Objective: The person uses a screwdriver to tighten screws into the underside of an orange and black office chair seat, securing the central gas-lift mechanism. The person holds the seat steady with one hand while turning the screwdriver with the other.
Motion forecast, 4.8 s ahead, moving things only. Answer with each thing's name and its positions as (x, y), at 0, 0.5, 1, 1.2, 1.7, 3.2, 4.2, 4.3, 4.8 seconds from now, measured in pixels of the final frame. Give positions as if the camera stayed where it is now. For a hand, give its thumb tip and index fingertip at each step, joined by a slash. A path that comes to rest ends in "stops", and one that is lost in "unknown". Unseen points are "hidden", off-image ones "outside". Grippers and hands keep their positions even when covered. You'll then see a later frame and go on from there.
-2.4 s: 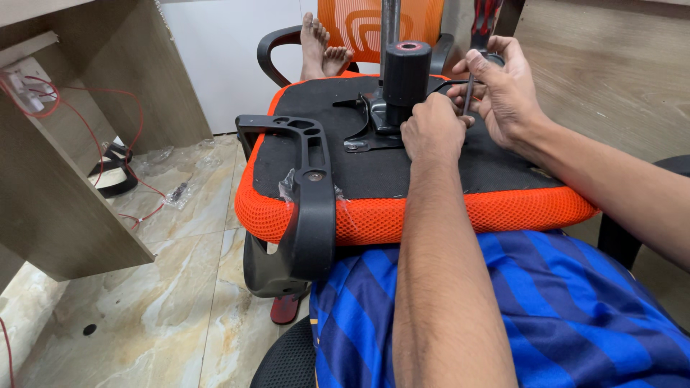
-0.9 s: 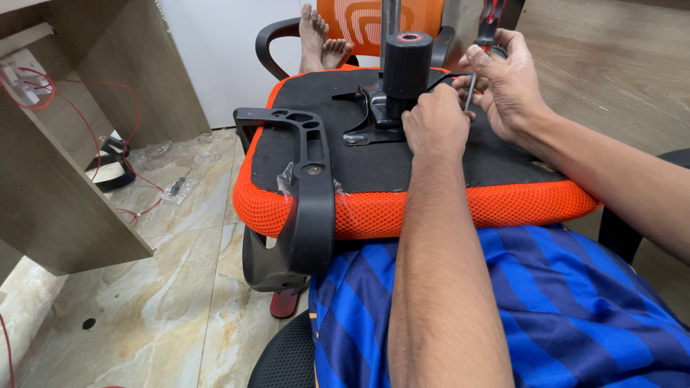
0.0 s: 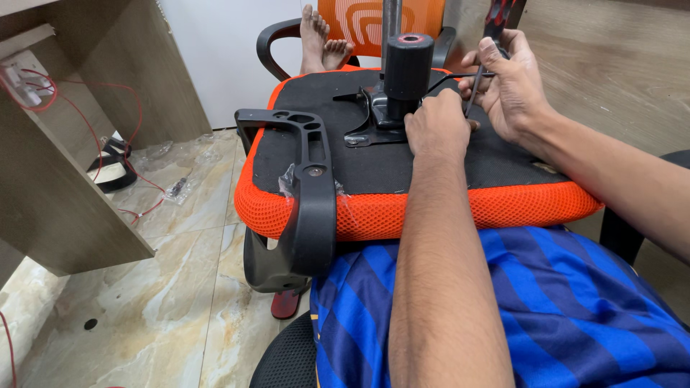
red and black screwdriver: (489, 40) (481, 41) (486, 40) (483, 41) (475, 44) (479, 40) (479, 42) (483, 42) (477, 43)
right hand: (488, 39)/(487, 35) (493, 38)/(476, 41) (489, 41)/(486, 38) (490, 38)/(479, 38) (482, 44)/(481, 36) (480, 50)/(482, 41) (483, 47)/(477, 42) (479, 48)/(480, 37) (487, 46)/(472, 48)

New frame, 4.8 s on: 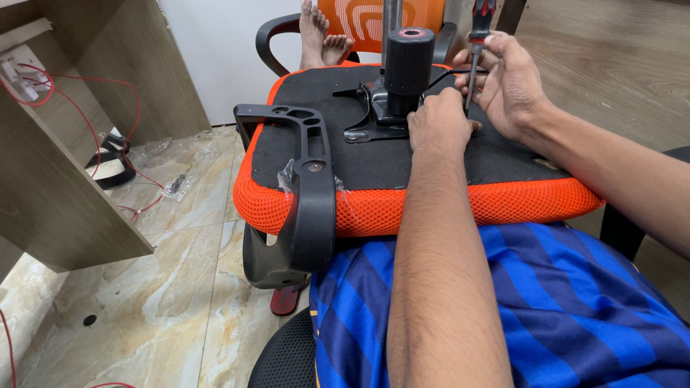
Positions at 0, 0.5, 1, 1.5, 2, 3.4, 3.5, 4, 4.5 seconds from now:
red and black screwdriver: (479, 37) (503, 34) (495, 35) (483, 37) (485, 35) (490, 37) stops
right hand: (489, 39)/(474, 42) (494, 34)/(487, 37) (503, 31)/(490, 39) (501, 27)/(486, 40) (479, 37)/(482, 29) (472, 56)/(473, 46) (474, 56)/(476, 48) (484, 57)/(484, 51) (477, 58)/(477, 54)

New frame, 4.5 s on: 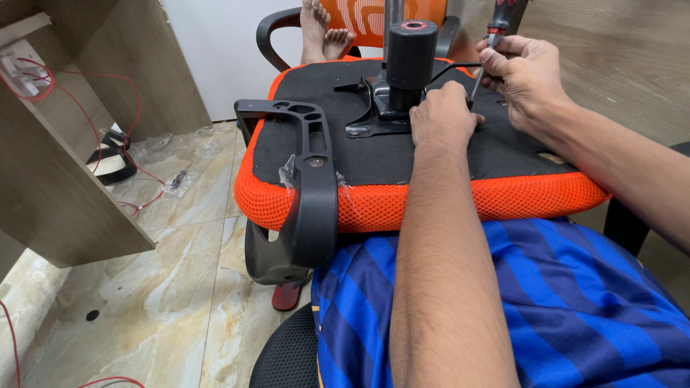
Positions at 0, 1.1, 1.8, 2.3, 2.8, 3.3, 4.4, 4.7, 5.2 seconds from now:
right hand: (480, 51)/(480, 47) (489, 49)/(490, 33) (487, 54)/(481, 41) (480, 55)/(480, 50) (478, 53)/(482, 45) (483, 52)/(474, 40) (473, 60)/(477, 50) (479, 62)/(479, 54) (488, 55)/(485, 42)

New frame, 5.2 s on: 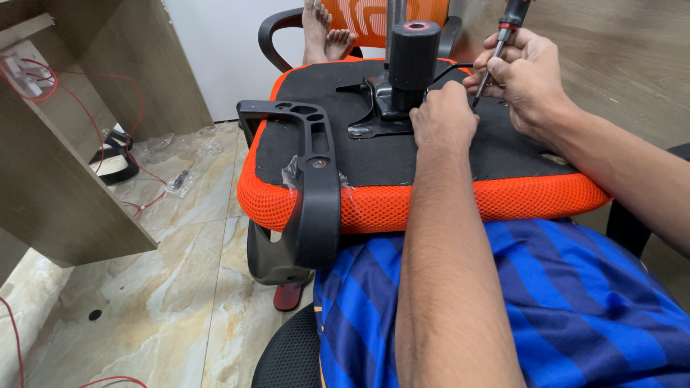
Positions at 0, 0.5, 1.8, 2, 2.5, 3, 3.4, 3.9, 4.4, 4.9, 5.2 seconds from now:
red and black screwdriver: (506, 27) (497, 28) (493, 38) (493, 38) (492, 40) (495, 36) (499, 38) (534, 37) (535, 47) (428, 133) (428, 133)
left hand: (474, 117)/(457, 101) (482, 120)/(459, 103) (470, 117)/(461, 101) (472, 113)/(456, 95) (471, 115)/(461, 102) (473, 104)/(458, 99) (477, 119)/(466, 104) (498, 133)/(491, 112) (529, 72)/(533, 64) (501, 79)/(494, 45) (497, 87)/(473, 75)
right hand: (491, 55)/(488, 42) (484, 52)/(481, 42) (492, 36)/(484, 36) (492, 36)/(485, 37) (492, 35)/(485, 36) (493, 35)/(486, 36) (506, 30)/(498, 30) (536, 31)/(536, 29) (521, 67)/(519, 67) (499, 116)/(487, 103) (508, 94)/(492, 82)

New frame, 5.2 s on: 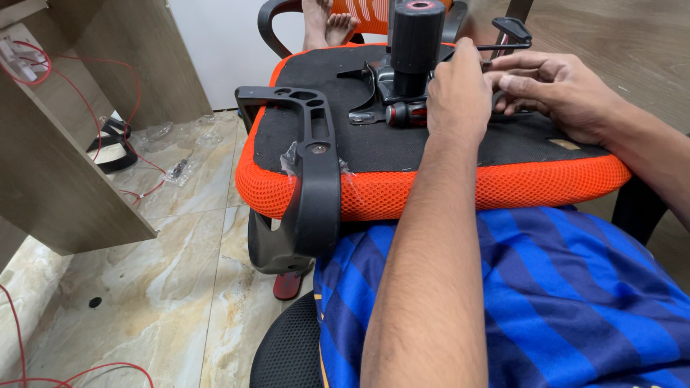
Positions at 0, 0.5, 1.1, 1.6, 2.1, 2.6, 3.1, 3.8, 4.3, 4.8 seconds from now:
small dark screw: hidden (550, 97) (567, 134) (565, 124) (568, 123) (564, 123) (564, 123) (561, 120) hidden hidden
left hand: (501, 71)/(476, 59) (537, 114)/(515, 93) (533, 127)/(541, 119) (572, 150)/(556, 132) (573, 152)/(556, 133) (567, 141)/(553, 125) (573, 150)/(554, 125) (567, 143)/(555, 130) (565, 142)/(556, 129) (574, 148)/(552, 130)
right hand: (512, 78)/(495, 66) (569, 81)/(558, 76) (577, 118)/(575, 113) (575, 121)/(572, 117) (578, 120)/(575, 116) (571, 120)/(569, 117) (574, 118)/(563, 117) stops

